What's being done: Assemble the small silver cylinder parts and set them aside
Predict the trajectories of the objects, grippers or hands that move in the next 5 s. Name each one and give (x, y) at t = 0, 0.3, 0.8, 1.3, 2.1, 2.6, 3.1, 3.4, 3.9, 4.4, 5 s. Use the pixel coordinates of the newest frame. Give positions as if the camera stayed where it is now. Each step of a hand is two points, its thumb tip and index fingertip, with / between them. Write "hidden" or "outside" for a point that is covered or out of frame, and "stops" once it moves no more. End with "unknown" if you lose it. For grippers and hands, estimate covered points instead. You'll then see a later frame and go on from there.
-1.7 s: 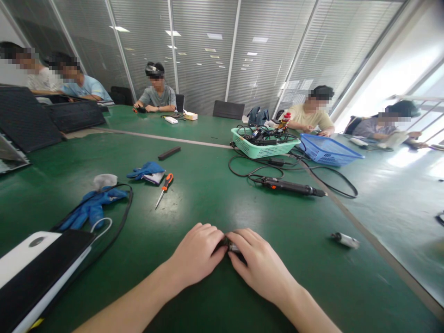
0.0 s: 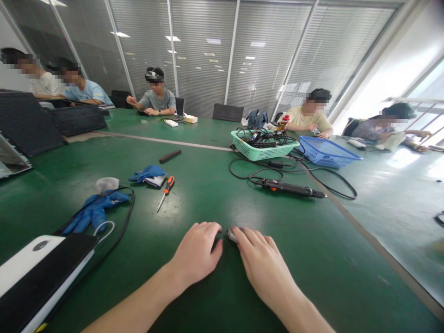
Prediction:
small silver cylinder motor: (307, 246) (285, 248) (255, 250) (241, 259) (238, 258) stops
left hand: (219, 241)/(222, 238) (222, 246)/(229, 230) (225, 240)/(226, 234) (223, 242)/(226, 231) (224, 264)/(224, 262) (224, 262)/(224, 261) (225, 261)/(225, 261) stops
right hand: (246, 245)/(233, 229) (244, 253)/(233, 229) (262, 255)/(253, 246) (247, 264)/(239, 260) (238, 268)/(234, 265) (238, 267)/(232, 262) (236, 268)/(234, 263) (237, 267)/(234, 263) (234, 266)/(235, 263) (236, 265)/(235, 263) (236, 264)/(233, 260)

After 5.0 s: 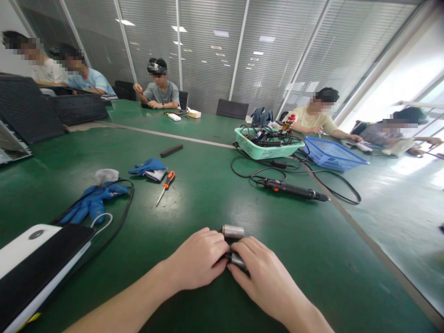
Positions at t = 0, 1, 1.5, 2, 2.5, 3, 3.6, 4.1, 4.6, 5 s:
small silver cylinder motor: (237, 260) (238, 258) (238, 257) (239, 257) (238, 256) (238, 257) (239, 256) (238, 259) (333, 239) (341, 243)
right hand: (234, 264)/(231, 260) (236, 262)/(229, 251) (237, 260)/(229, 251) (238, 259)/(228, 250) (238, 259)/(229, 251) (238, 259)/(230, 252) (239, 258)/(231, 254) (238, 263)/(231, 261) (331, 244)/(319, 238) (340, 238)/(338, 242)

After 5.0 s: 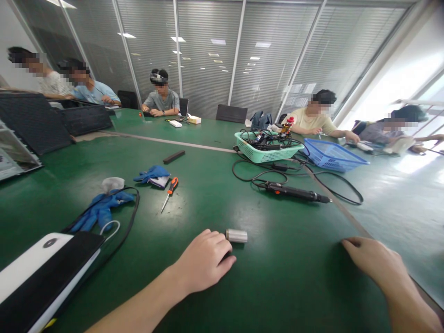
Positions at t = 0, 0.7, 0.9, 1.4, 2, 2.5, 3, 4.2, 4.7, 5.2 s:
small silver cylinder motor: (237, 236) (239, 246) (239, 249) (240, 254) stops
small silver cylinder motor: (342, 244) (361, 253) stops
left hand: (233, 260)/(228, 260) (233, 253)/(238, 250) (230, 255)/(237, 256) (220, 256)/(229, 254) (226, 254)/(228, 256) stops
right hand: (344, 240)/(343, 244) (309, 224)/(309, 220) (251, 254)/(239, 236) (241, 261)/(234, 251) stops

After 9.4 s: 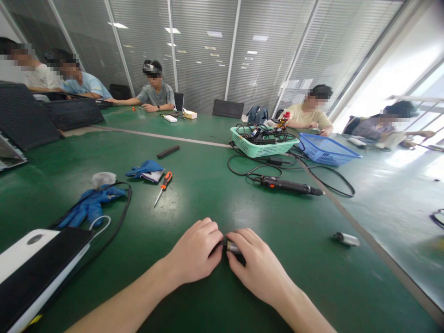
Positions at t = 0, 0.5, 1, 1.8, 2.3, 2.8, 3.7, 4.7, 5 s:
small silver cylinder motor: (234, 247) (235, 247) (232, 249) (300, 218) (322, 226) (314, 226) (227, 240) (226, 230) (229, 232)
small silver cylinder motor: (348, 239) (348, 239) (348, 239) (348, 239) hidden hidden (241, 259) (233, 255) (233, 255)
left hand: (220, 245)/(220, 250) (221, 245)/(221, 250) (222, 246)/(219, 253) (225, 249)/(223, 248) (226, 251)/(223, 247) (226, 251)/(223, 249) (218, 247)/(221, 241) (218, 238)/(225, 226) (218, 240)/(229, 226)
right hand: (234, 251)/(224, 242) (233, 252)/(224, 241) (232, 254)/(224, 249) (304, 223)/(294, 216) (320, 230)/(320, 220) (315, 231)/(314, 229) (245, 256)/(229, 232) (239, 260)/(228, 253) (237, 260)/(227, 253)

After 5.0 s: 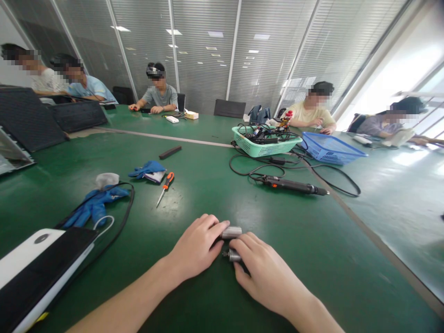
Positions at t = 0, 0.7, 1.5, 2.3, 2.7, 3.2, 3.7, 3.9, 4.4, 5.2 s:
left hand: (220, 240)/(231, 226) (221, 257)/(224, 256) (225, 259)/(222, 259) (226, 259)/(224, 260) (225, 259)/(224, 259) (225, 260)/(225, 260) (217, 241)/(229, 234) (217, 240)/(230, 227) stops

